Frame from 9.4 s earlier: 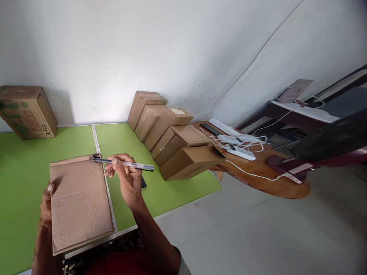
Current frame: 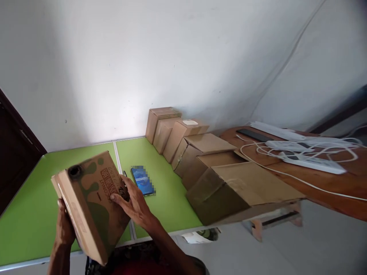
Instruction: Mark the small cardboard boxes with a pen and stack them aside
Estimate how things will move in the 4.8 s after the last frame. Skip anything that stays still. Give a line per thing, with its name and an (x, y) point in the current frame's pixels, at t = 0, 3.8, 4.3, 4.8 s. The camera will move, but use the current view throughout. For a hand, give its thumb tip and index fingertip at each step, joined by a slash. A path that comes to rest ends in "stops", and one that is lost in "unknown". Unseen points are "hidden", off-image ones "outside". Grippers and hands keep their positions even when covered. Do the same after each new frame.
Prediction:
cardboard box with green coconut print: (93, 205) hidden (112, 219) (117, 219)
pen: hidden (128, 186) (175, 169) (138, 191)
right hand: (110, 195)/(115, 174) (132, 189)/(131, 188) (141, 166)/(141, 170) (116, 188)/(116, 185)

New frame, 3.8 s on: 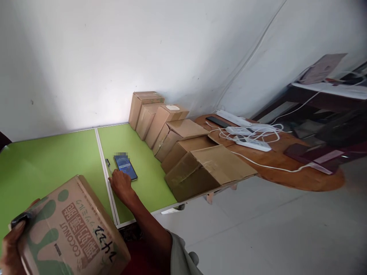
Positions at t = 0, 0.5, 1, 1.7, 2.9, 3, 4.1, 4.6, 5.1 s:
cardboard box with green coconut print: hidden (93, 214) (99, 214) (107, 213) (70, 200) (72, 199) hidden hidden (78, 196)
pen: (110, 176) (158, 155) (122, 183) (130, 179) (107, 176) (108, 178) hidden hidden hidden
smartphone: (126, 167) (126, 167) (126, 167) (126, 167) (126, 167) (126, 167) (123, 167) (79, 197) (111, 183)
right hand: (114, 178)/(113, 177) (123, 156)/(123, 159) (94, 184)/(95, 180) (100, 179)/(101, 182) (109, 181)/(110, 179) (110, 180)/(112, 176) (123, 187)/(115, 176) (74, 233)/(73, 197) (111, 198)/(102, 184)

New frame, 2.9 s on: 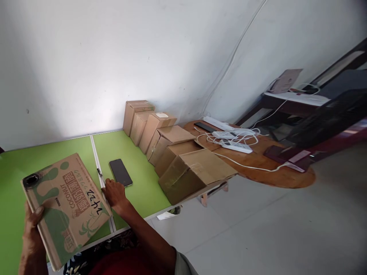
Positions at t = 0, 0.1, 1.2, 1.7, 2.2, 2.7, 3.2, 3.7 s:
cardboard box with green coconut print: (67, 208) (69, 207) hidden hidden (74, 203) (53, 204) (45, 205) (13, 183)
smartphone: (120, 173) (120, 173) (119, 172) (76, 201) (108, 187) (128, 173) (127, 176) (128, 173)
right hand: (106, 187)/(106, 185) (107, 186)/(109, 182) (118, 190)/(111, 181) (72, 235)/(70, 202) (107, 201)/(99, 189) (121, 171)/(125, 175) (128, 180)/(131, 181) (105, 185)/(106, 177)

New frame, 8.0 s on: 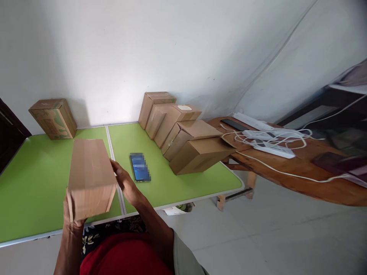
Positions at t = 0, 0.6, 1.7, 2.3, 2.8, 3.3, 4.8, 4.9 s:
plain cardboard box with black corner patch: (92, 177) (83, 168) (104, 195) (107, 199) (98, 198) (99, 196) (101, 205) (101, 205)
pen: (121, 173) (121, 173) (121, 173) (121, 173) (121, 173) hidden (129, 166) (127, 167)
left hand: (74, 181)/(83, 183) (78, 173)/(75, 169) (86, 185)/(80, 172) (104, 172)/(86, 167) unknown
right hand: (117, 170)/(101, 161) (127, 160)/(116, 155) (112, 173)/(112, 158) (114, 170)/(115, 160) (91, 172)/(100, 161) unknown

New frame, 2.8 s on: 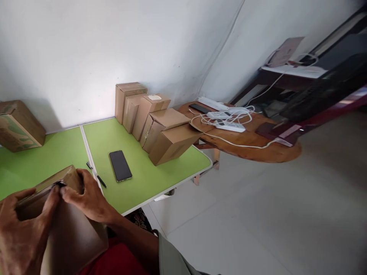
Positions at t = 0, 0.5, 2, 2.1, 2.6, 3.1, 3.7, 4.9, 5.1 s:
plain cardboard box with black corner patch: (66, 223) (68, 219) (73, 228) (73, 229) (74, 229) (70, 228) (72, 227) (70, 242) (68, 244)
pen: (100, 180) hidden (85, 188) (82, 189) (91, 188) (94, 177) (99, 185) stops
smartphone: (120, 166) (120, 166) (120, 166) (120, 166) (120, 166) (120, 166) (118, 165) (80, 210) (81, 210)

